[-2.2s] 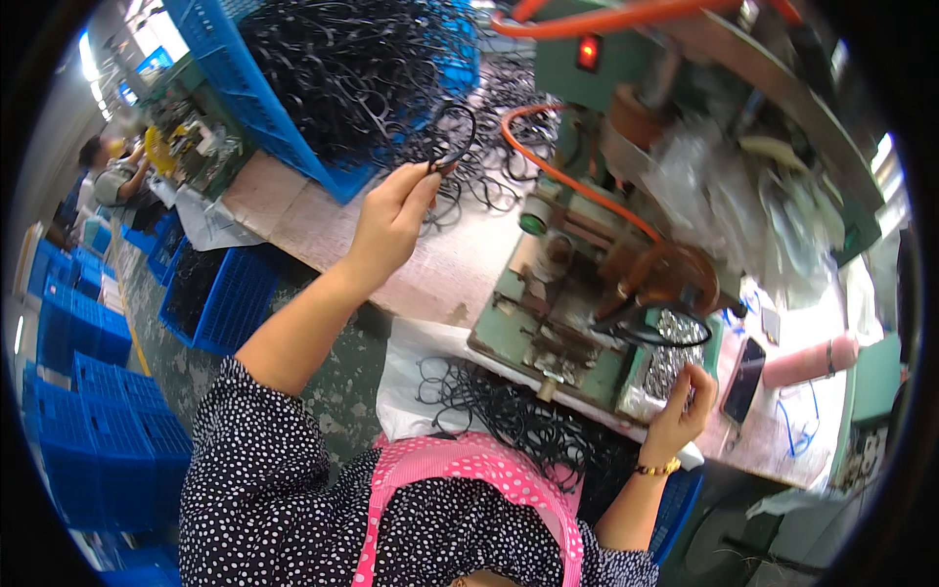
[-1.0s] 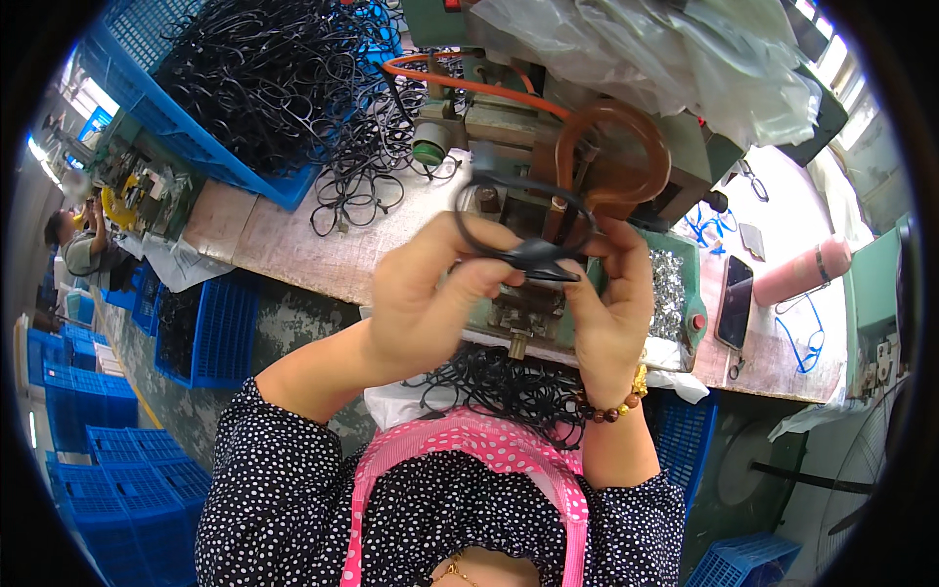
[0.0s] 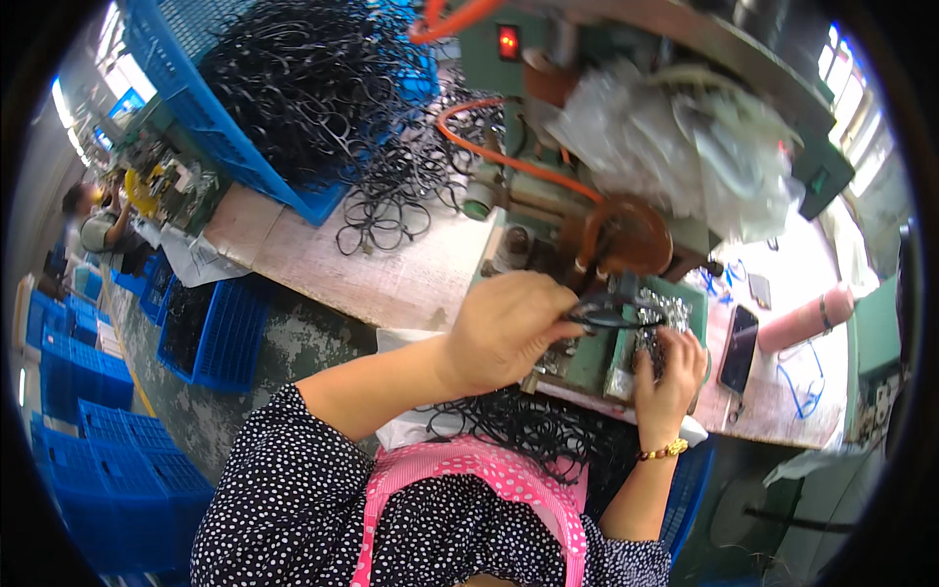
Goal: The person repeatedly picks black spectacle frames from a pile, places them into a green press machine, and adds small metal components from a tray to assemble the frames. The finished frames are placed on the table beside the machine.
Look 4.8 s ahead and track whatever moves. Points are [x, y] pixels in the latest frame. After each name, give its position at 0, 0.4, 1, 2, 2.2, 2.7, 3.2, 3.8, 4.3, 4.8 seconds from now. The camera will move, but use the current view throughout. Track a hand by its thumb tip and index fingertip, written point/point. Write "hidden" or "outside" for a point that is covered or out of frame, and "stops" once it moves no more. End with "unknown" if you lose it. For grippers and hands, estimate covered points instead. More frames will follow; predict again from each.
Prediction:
black spectacle frame: [613, 310] [632, 309] [632, 309] [632, 309] hidden hidden hidden hidden hidden hidden
black spectacle frame: hidden hidden [423, 228] [449, 187] [471, 171] [475, 172] [561, 305] [596, 300] [628, 299] [628, 299]
left hand: [576, 334]/[573, 301] [479, 255]/[487, 238] [424, 204]/[425, 210] [443, 235]/[457, 202] [464, 206]/[476, 181] [464, 206]/[480, 190] [530, 322]/[540, 300] [559, 327]/[563, 304] [491, 269]/[495, 254] [424, 209]/[432, 202]
right hand: [655, 356]/[664, 339] [660, 340]/[665, 339] [663, 348]/[663, 336] [608, 314]/[610, 300] [578, 306]/[598, 278] [569, 304]/[602, 261] [594, 314]/[617, 272] [685, 350]/[691, 335] [658, 335]/[660, 334] [664, 341]/[669, 332]

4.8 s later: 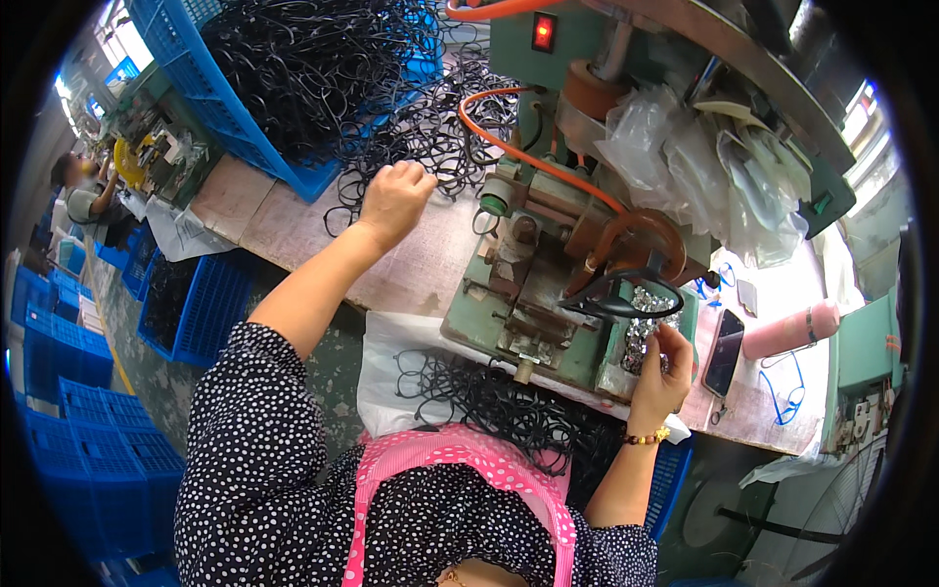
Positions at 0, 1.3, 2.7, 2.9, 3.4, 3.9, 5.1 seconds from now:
black spectacle frame: hidden [498, 177] [622, 297] [622, 297] [622, 297] [622, 297] hidden
black spectacle frame: hidden hidden hidden [369, 158] [438, 266] [405, 233] [566, 266]
black spectacle frame: hidden hidden hidden hidden [431, 287] [414, 271] [434, 266]
left hand: [421, 192]/[430, 185] [477, 207]/[500, 199] [385, 164]/[376, 153] [373, 151]/[368, 151] [444, 251]/[438, 256] [405, 203]/[417, 217] [567, 301]/[569, 287]
right hand: [655, 339]/[660, 331] [569, 296]/[613, 256] [659, 341]/[661, 339] [659, 343]/[662, 337] [653, 347]/[653, 337] [656, 341]/[660, 334] [689, 349]/[702, 334]

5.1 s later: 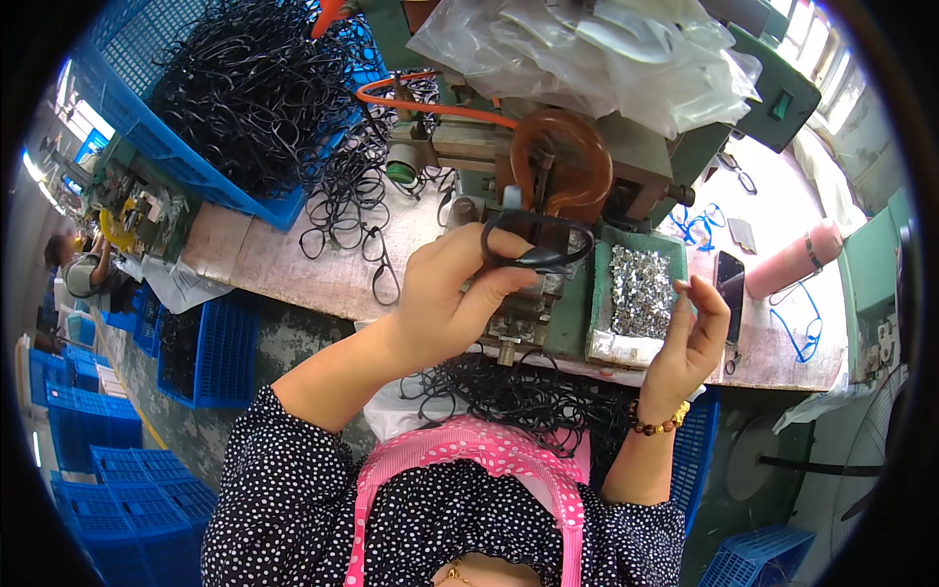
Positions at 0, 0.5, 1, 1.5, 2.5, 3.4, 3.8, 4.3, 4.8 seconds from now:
black spectacle frame: [537, 239] [547, 249] [543, 247] [594, 253] [594, 253] hidden hidden hidden hidden
black spectacle frame: [380, 267] [380, 267] [380, 267] [382, 278] [420, 227] [393, 179] [402, 170] [537, 242] [542, 272]
left hand: [519, 273]/[518, 259] [527, 288]/[524, 269] [531, 287]/[525, 265] [383, 258]/[390, 241] [405, 260]/[422, 240] [380, 209]/[393, 183] [392, 207]/[402, 181] [505, 275]/[515, 257] [519, 299]/[516, 274]
right hand: [679, 300]/[689, 281] [685, 312]/[692, 299] [623, 276]/[629, 265] [629, 293]/[636, 287] [642, 297]/[642, 288] [545, 273]/[558, 252] [526, 271]/[562, 226] [597, 286]/[626, 245] [668, 303]/[687, 280]

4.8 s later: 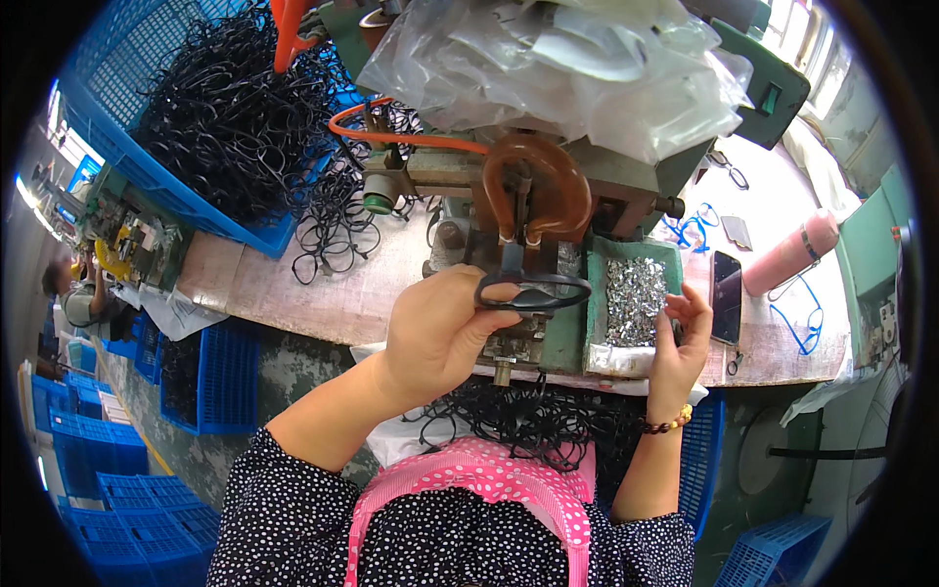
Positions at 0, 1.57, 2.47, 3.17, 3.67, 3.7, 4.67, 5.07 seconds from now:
black spectacle frame: [533, 291] [523, 168] hidden hidden hidden hidden hidden hidden
bunch of black spectacle frames: [511, 418] [512, 433] [542, 452] [557, 433] [632, 441] [648, 446] hidden hidden
white plastic sheet: [428, 429] [465, 430] [454, 422] [477, 383] [477, 383] [477, 383] [477, 383] [442, 400]
left hand: [509, 323]/[504, 297] [414, 491]/[414, 485] [406, 516]/[406, 512] [413, 423]/[421, 424] [542, 431]/[542, 408] [548, 434]/[550, 411] [488, 422]/[491, 420] [427, 454]/[425, 444]
right hand: [664, 311]/[683, 285] [655, 296]/[656, 282] [625, 323]/[626, 304] [580, 495]/[577, 485] [526, 510]/[522, 496] [527, 509]/[524, 495] [608, 411]/[613, 395] [588, 378]/[592, 361]

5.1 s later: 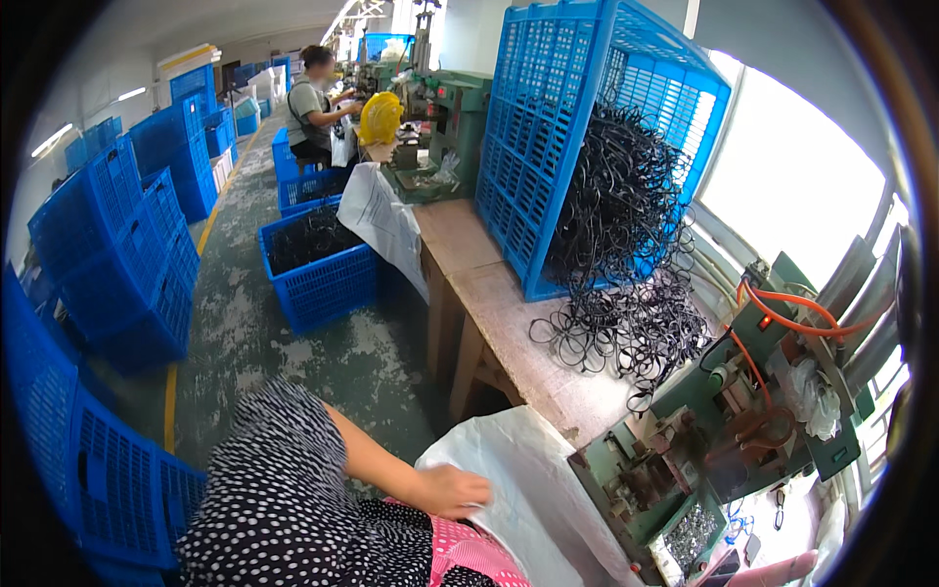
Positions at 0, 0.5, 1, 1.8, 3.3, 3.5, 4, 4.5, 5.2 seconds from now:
black spectacle frame: [643, 390] [643, 390] [643, 390] [643, 390] [643, 390] [643, 390] [654, 383] [598, 384] [690, 367]
left hand: [473, 512]/[476, 504] [364, 515]/[368, 509] [381, 516]/[383, 512] [322, 510]/[320, 509] [584, 468]/[583, 466] [629, 414]/[629, 409] [644, 378]/[652, 380] [602, 370]/[599, 378] [701, 371]/[705, 372]
right hand: [616, 559]/[625, 552] [617, 560]/[623, 555] [615, 567]/[619, 563] [591, 585]/[592, 585] [692, 536]/[695, 534] [692, 538]/[695, 536] [690, 539]/[696, 530] [689, 534]/[695, 530] [677, 474]/[709, 465]

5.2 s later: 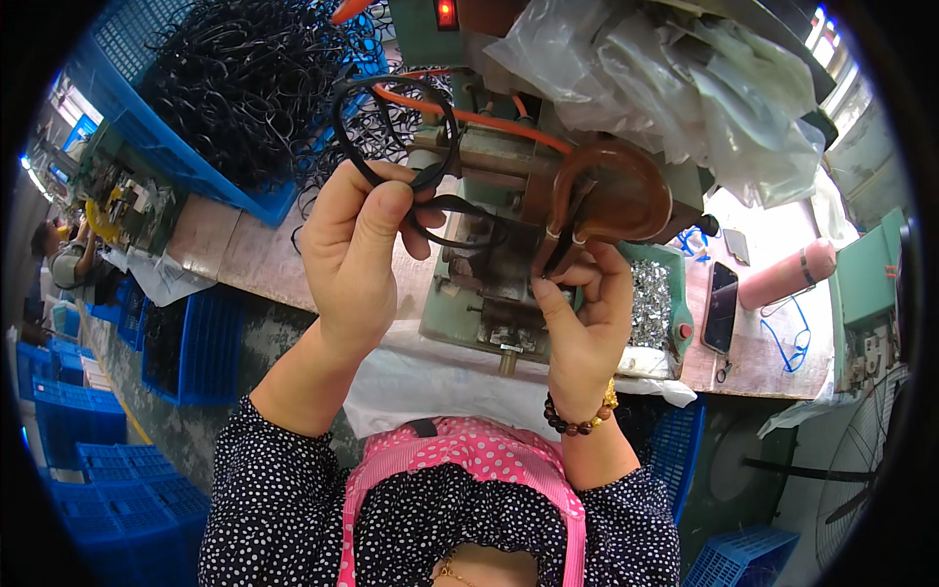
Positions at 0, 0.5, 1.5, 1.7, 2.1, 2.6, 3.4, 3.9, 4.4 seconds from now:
black spectacle frame: [415, 164] [564, 255] [620, 274] stops
black spectacle frame: hidden hidden hidden hidden hidden [375, 258] [416, 168] [451, 241] [578, 271]
left hand: [388, 189]/[411, 173] [533, 297]/[529, 285] [477, 259]/[475, 242] [398, 182]/[398, 155] [383, 138]/[391, 114] [350, 260]/[365, 235] [396, 193]/[413, 177] [448, 265]/[459, 239] [539, 301]/[542, 278]
right hand: [538, 288]/[579, 242] [607, 296]/[625, 258] [640, 306]/[642, 304] [642, 310]/[643, 305] [652, 310]/[652, 303] [647, 313]/[648, 294] [557, 281]/[585, 248] [543, 281]/[575, 236] [665, 305]/[680, 280]

